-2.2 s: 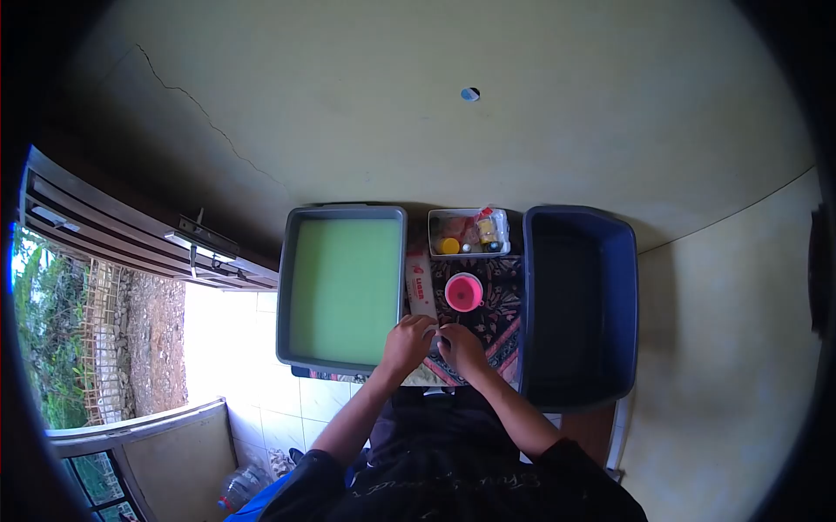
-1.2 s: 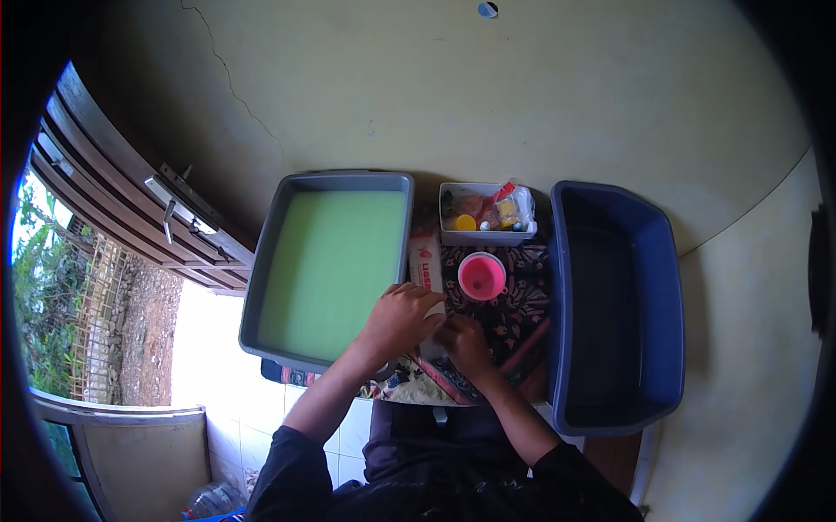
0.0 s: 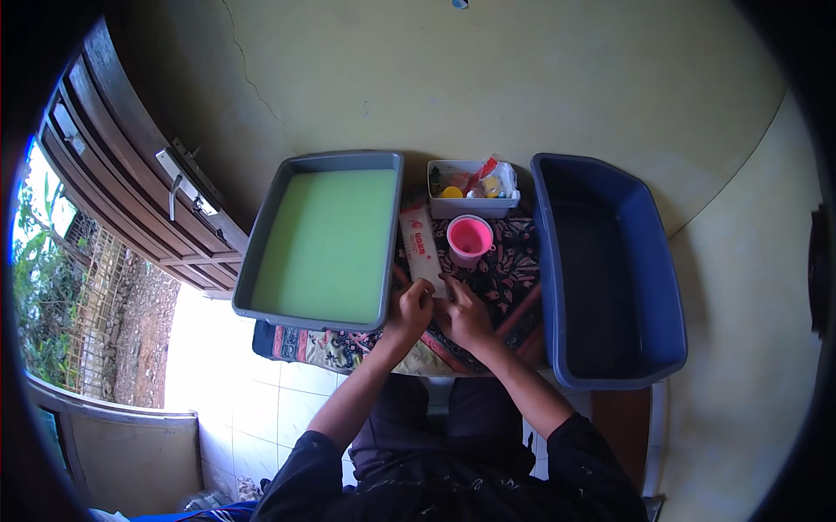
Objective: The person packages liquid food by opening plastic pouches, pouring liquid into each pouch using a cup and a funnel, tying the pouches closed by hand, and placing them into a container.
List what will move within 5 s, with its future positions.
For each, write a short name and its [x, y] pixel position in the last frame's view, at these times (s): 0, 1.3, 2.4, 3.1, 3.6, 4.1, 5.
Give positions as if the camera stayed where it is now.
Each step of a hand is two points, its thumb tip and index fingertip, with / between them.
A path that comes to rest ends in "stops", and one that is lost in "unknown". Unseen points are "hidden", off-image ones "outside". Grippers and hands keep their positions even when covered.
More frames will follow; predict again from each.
clear plastic pouch: hidden [443, 279] [430, 320] [416, 273] [418, 286] stops
pink funnel: [469, 236] [469, 236] [469, 236] [469, 236] [469, 236] [470, 235] [492, 203]
left hand: [430, 295]/[430, 289] [444, 298]/[433, 295] [438, 263]/[438, 246] [403, 247]/[407, 239] [417, 266]/[414, 263] [419, 266]/[407, 262] [417, 262]/[404, 256]
right hand: [443, 309]/[433, 294] [453, 267]/[460, 273] [477, 294]/[483, 277] [457, 254]/[462, 247] [436, 263]/[441, 242] [458, 264]/[466, 246] [516, 225]/[513, 223]

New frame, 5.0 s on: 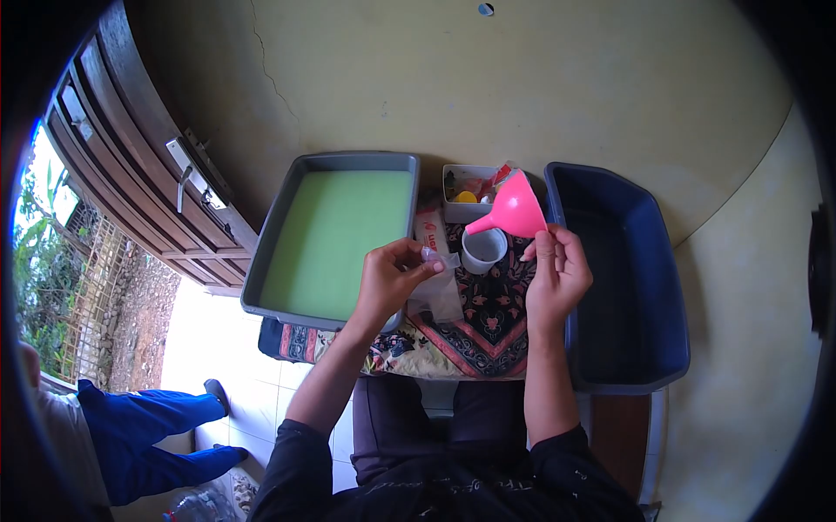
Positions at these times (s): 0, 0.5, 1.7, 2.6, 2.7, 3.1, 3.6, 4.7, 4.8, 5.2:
clear plastic pouch: [438, 284] [437, 286] [434, 288] [295, 270] [291, 271] [293, 272] [308, 269] [349, 232] stops
pink funnel: [513, 209] [498, 229] [427, 215] [252, 198] [249, 198] [265, 204] [280, 196] [343, 165] [342, 164] [334, 164]
translucent white plastic cup: [483, 249] [483, 249] [483, 249] [363, 211] [356, 217] [368, 214] [363, 217] [320, 98] [318, 102] [317, 106]
left hand: [438, 264]/[424, 258] [445, 267]/[430, 259] [433, 253]/[433, 237] [274, 234]/[276, 221] [267, 234]/[269, 221] [280, 239]/[280, 226] [292, 231]/[296, 220] [348, 196]/[354, 193] [347, 195]/[354, 192] [341, 192]/[347, 190]
right hand: [541, 231]/[538, 229] [526, 243]/[525, 238] [516, 225]/[518, 219] [386, 199]/[398, 201] [373, 207]/[381, 206] [377, 229]/[379, 225] [378, 207]/[386, 208] [352, 88]/[370, 101] stops

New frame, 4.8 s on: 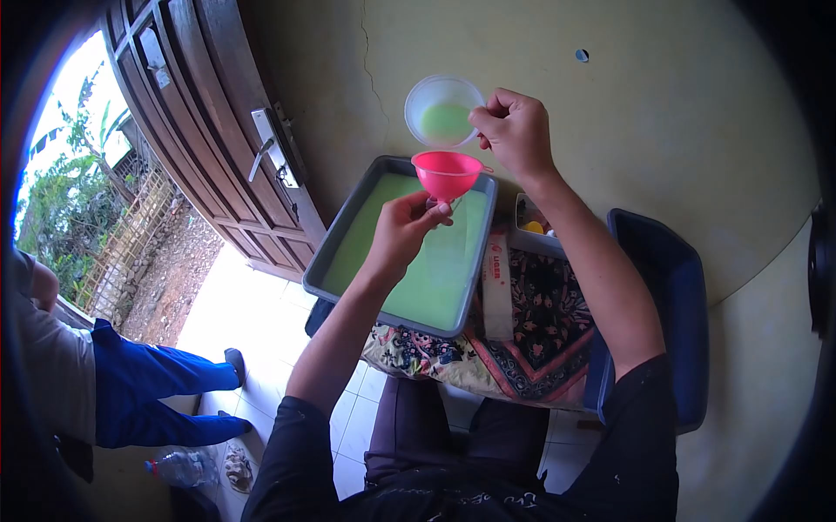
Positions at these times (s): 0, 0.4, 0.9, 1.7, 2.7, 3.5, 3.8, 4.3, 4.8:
clear plastic pouch: [441, 238] [441, 241] [440, 244] [443, 248] [445, 243] [498, 234] [518, 263] [515, 283] [525, 294]
pink funnel: [447, 174] [441, 172] [444, 171] [446, 173] [446, 168] [500, 152] [530, 186] [539, 223] [560, 244]
translucent white plastic cup: [443, 112] [442, 115] [442, 112] [449, 115] [477, 110] [563, 224] [559, 261] [546, 267] [566, 276]
left hand: [449, 203]/[452, 201] [445, 199]/[447, 199] [447, 201]/[447, 197] [448, 206]/[449, 199] [448, 200]/[452, 194] [501, 185]/[506, 180] [524, 216]/[530, 213] [528, 253]/[529, 249] [542, 270]/[544, 262]
right hand: [471, 111]/[486, 125] [473, 111]/[490, 128] [473, 108]/[493, 128] [480, 112]/[496, 130] [506, 107]/[508, 126] [585, 228]/[583, 242] [574, 265]/[571, 276] [559, 270]/[556, 281] [575, 275]/[585, 252]

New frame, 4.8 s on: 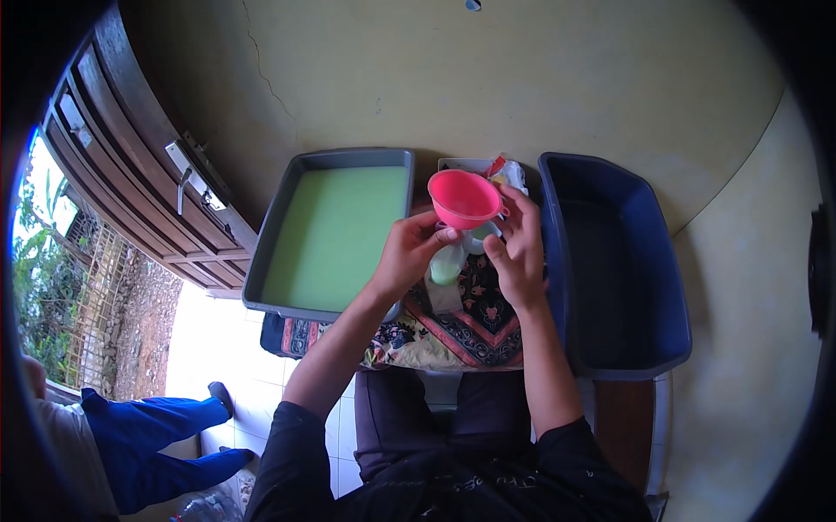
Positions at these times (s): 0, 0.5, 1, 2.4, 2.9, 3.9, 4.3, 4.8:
clear plastic pouch: [447, 261] [448, 257] [456, 256] [445, 260] [436, 277] [455, 272] [450, 261] [446, 255]
pink funnel: [464, 198] [513, 182] [474, 224] stops
left hand: [458, 231]/[462, 223] [457, 225]/[459, 229] [462, 230]/[462, 225] [447, 238]/[449, 266] [452, 246]/[445, 270] [465, 258]/[466, 247] [462, 257]/[467, 243] [455, 249]/[455, 235]
right hand: [488, 228]/[498, 201] [519, 204]/[525, 195] [481, 244]/[482, 226] [465, 246]/[464, 187] [457, 256]/[473, 249] [471, 220]/[469, 240] [464, 231]/[480, 237] [457, 227]/[466, 238]

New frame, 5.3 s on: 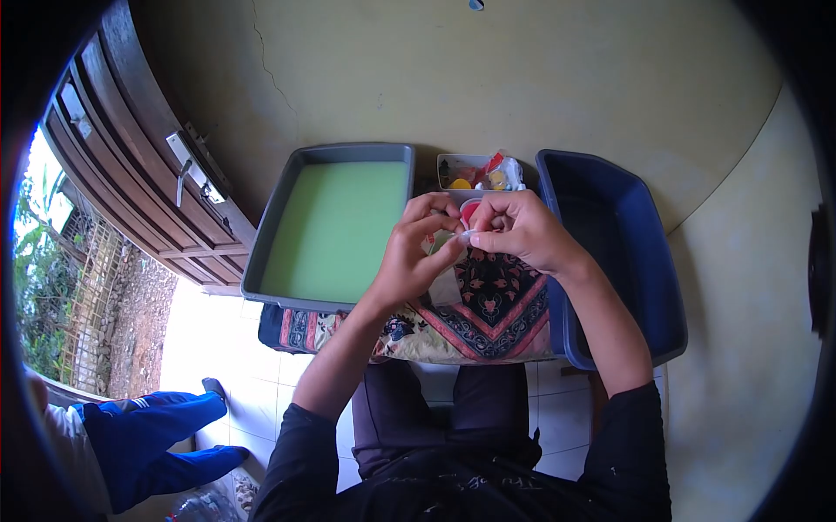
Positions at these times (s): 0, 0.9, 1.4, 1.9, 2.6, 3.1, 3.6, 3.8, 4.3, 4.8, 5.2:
clear plastic pouch: [447, 247] [454, 248] [454, 239] [452, 237] [455, 258] [462, 273] [457, 269] [462, 271] stops
left hand: [462, 243]/[456, 234] [465, 224]/[460, 218] [471, 223]/[467, 215] [467, 218]/[460, 210] [471, 227]/[466, 210] [478, 242]/[469, 220] [467, 235]/[462, 220] [470, 232]/[467, 217] [481, 230]/[480, 219] [479, 229]/[485, 237] [477, 240]/[484, 245]
right hand: [472, 237]/[483, 238] [476, 230]/[485, 228] [480, 219]/[488, 204] [490, 206]/[472, 197] [479, 220]/[484, 222] [481, 229]/[471, 232] [482, 214]/[481, 227] [460, 226]/[474, 248] [477, 203]/[495, 241] [480, 202]/[488, 234] [492, 192]/[517, 227]

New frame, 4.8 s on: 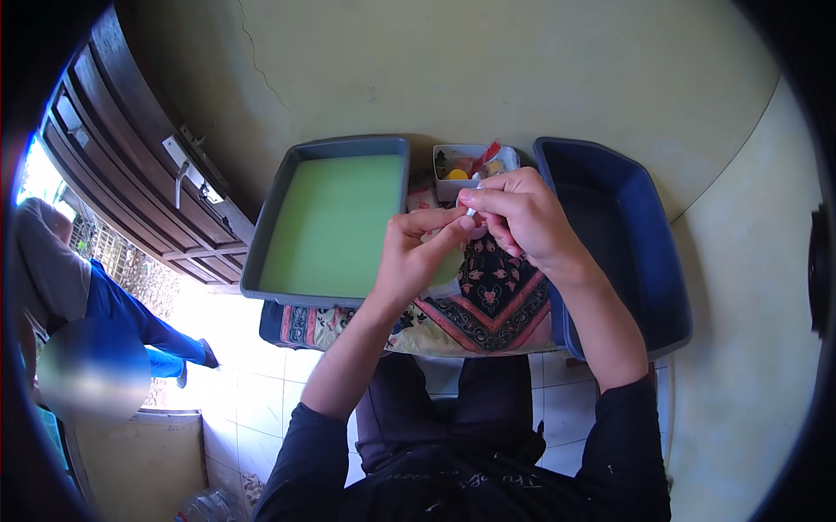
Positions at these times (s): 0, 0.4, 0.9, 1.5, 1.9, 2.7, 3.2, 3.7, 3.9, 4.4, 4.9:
clear plastic pouch: [451, 260] [454, 261] [481, 237] [464, 220] [465, 206] [469, 201] [548, 180] [594, 183] [589, 185] [566, 194] [566, 192]
left hand: [468, 218]/[476, 226] [467, 229]/[475, 235] [482, 241]/[479, 225] [461, 216]/[457, 203] [449, 195]/[449, 189] [446, 189]/[450, 197] [524, 171]/[527, 174] [579, 179]/[577, 173] [575, 184]/[576, 179] [554, 187]/[553, 188] [553, 195]/[549, 193]
right hand: [466, 190]/[476, 223] [478, 180]/[506, 215] [489, 167]/[507, 205] [491, 185]/[489, 189] [485, 207]/[477, 201] [490, 195]/[485, 190] [569, 170]/[564, 164] [607, 174]/[604, 170] [597, 177]/[597, 175] [573, 188]/[570, 188] [569, 193]/[570, 183]

